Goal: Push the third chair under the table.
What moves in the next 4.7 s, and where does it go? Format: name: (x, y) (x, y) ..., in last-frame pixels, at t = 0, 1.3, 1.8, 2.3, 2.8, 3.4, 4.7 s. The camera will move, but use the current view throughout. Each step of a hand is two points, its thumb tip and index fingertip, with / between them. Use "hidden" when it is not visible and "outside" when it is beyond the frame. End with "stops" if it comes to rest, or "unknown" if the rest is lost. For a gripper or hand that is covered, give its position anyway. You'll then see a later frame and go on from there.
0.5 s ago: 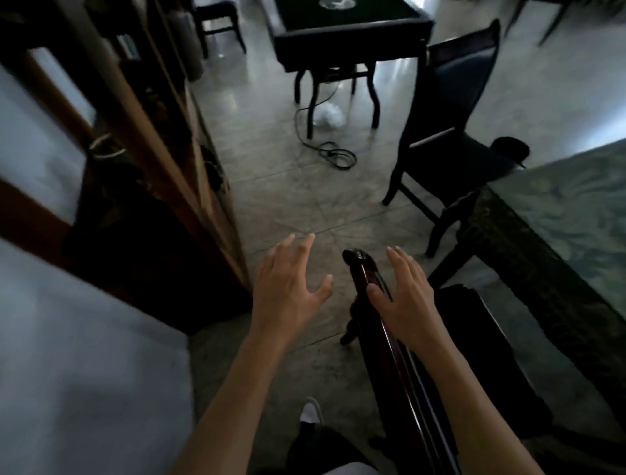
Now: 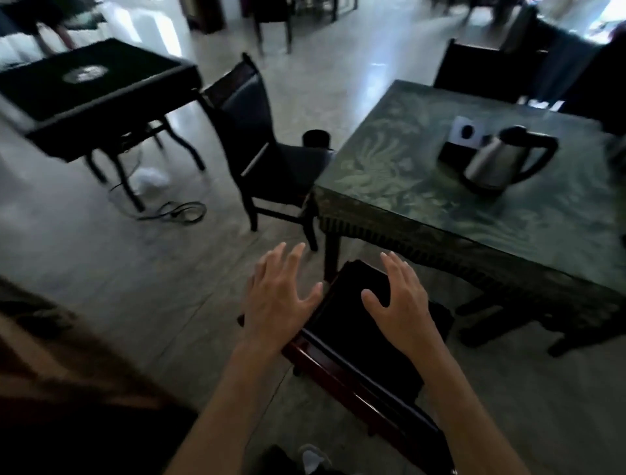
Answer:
dark wooden chair with black padding: (364, 357) (364, 357) (356, 351) (355, 352) (351, 343) (382, 319) (420, 295)
left hand: (319, 285)/(299, 244) (297, 341)/(298, 356) (297, 325)/(304, 338) (298, 336)/(301, 334) (296, 313)/(296, 310) (335, 295)/(335, 291) (386, 262)/(381, 266)
right hand: (364, 289)/(383, 252) (388, 415)/(375, 436) (393, 412)/(371, 425) (389, 403)/(391, 403) (381, 384)/(385, 384) (425, 349)/(428, 350) (481, 300)/(481, 301)

